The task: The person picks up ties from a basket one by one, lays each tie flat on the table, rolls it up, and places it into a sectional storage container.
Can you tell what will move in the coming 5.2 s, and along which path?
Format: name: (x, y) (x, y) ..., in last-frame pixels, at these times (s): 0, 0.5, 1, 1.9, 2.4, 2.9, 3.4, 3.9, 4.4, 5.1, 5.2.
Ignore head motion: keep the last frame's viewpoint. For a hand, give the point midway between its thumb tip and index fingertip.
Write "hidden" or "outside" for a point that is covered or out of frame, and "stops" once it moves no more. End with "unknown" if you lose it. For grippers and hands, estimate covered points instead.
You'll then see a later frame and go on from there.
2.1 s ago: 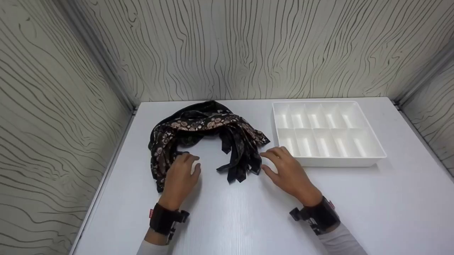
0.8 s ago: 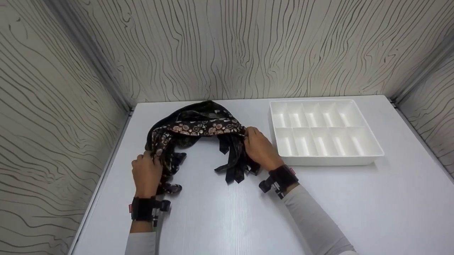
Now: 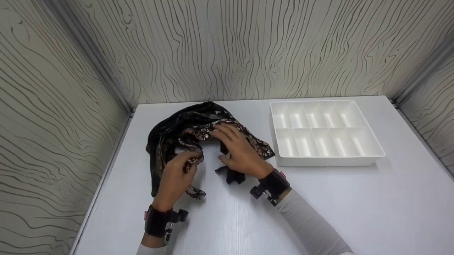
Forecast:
black tie with pink flowers: (209, 132) (212, 134) (222, 150) (239, 181) (244, 187) (248, 192) (252, 187) (251, 186) (254, 186) (267, 195) (267, 195)
left hand: (204, 165) (215, 177) (206, 182) (193, 184) (191, 185) (184, 185) (182, 186) (187, 185) (185, 186) (179, 193) (178, 193)
right hand: (221, 150) (215, 178) (224, 185) (248, 191) (260, 195) (271, 199) (288, 194) (296, 196) (309, 196) (346, 196) (347, 196)

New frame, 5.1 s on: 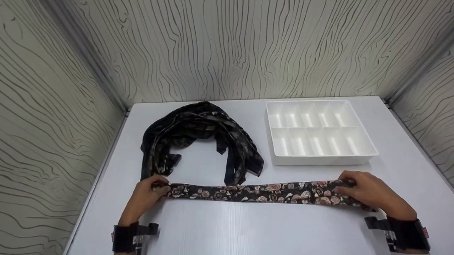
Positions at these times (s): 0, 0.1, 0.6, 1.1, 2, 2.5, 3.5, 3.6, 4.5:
black tie with pink flowers: (262, 193) (262, 193) (266, 194) (267, 191) (271, 191) (276, 190) (294, 188) (297, 188) (299, 190)
left hand: (175, 192) (173, 192) (166, 191) (165, 199) (174, 197) (188, 195) (202, 196) (203, 196) (217, 204)
right hand: (340, 194) (341, 194) (357, 192) (359, 187) (294, 203) (294, 203) (265, 202) (256, 202) (230, 201)

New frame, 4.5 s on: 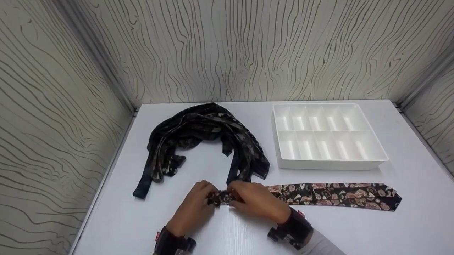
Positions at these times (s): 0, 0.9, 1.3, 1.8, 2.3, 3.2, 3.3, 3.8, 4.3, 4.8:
left hand: (221, 206) (225, 206) (231, 208) (235, 209) (236, 207) (242, 209) (245, 209) (247, 209) (251, 208) (254, 208)
right hand: (235, 204) (229, 208) (233, 208) (234, 209) (237, 209) (242, 207) (245, 208) (245, 205) (248, 206) (249, 205)

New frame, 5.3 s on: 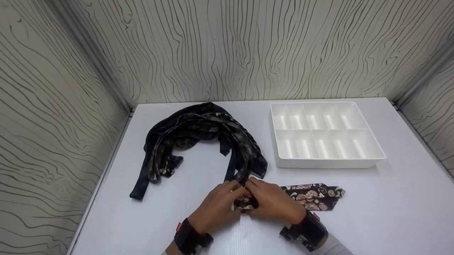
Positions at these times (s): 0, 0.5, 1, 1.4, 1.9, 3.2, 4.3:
black tie with pink flowers: (291, 192) (288, 190) (250, 204) (249, 202) (248, 204) (250, 204) (250, 200)
left hand: (252, 207) (254, 208) (257, 207) (255, 207) (255, 207) (258, 208) (248, 193)

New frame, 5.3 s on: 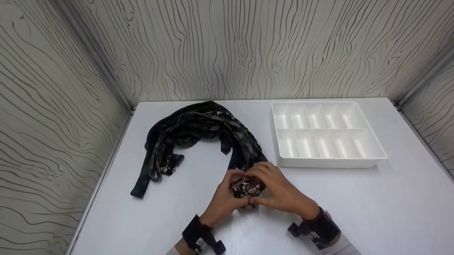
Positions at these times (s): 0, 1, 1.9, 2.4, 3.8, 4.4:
black tie with pink flowers: (246, 188) (250, 186) (268, 166) (288, 117) (280, 114) (279, 116)
left hand: (254, 191) (256, 192) (254, 168) (275, 159) (288, 162) (287, 166)
right hand: (252, 194) (255, 193) (270, 171) (295, 122) (286, 123) (290, 123)

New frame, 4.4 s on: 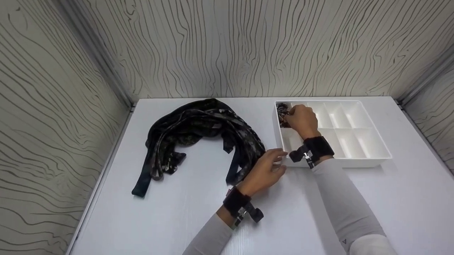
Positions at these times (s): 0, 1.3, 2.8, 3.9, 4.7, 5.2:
brown tie with gray pattern: (224, 118) (225, 118) (242, 132) (278, 198) (282, 202) (282, 202)
left hand: (291, 166) (164, 157) (179, 163) (175, 185) (175, 199) (183, 197)
right hand: (294, 122) (264, 158) (307, 176) (383, 196) (371, 187) (286, 211)

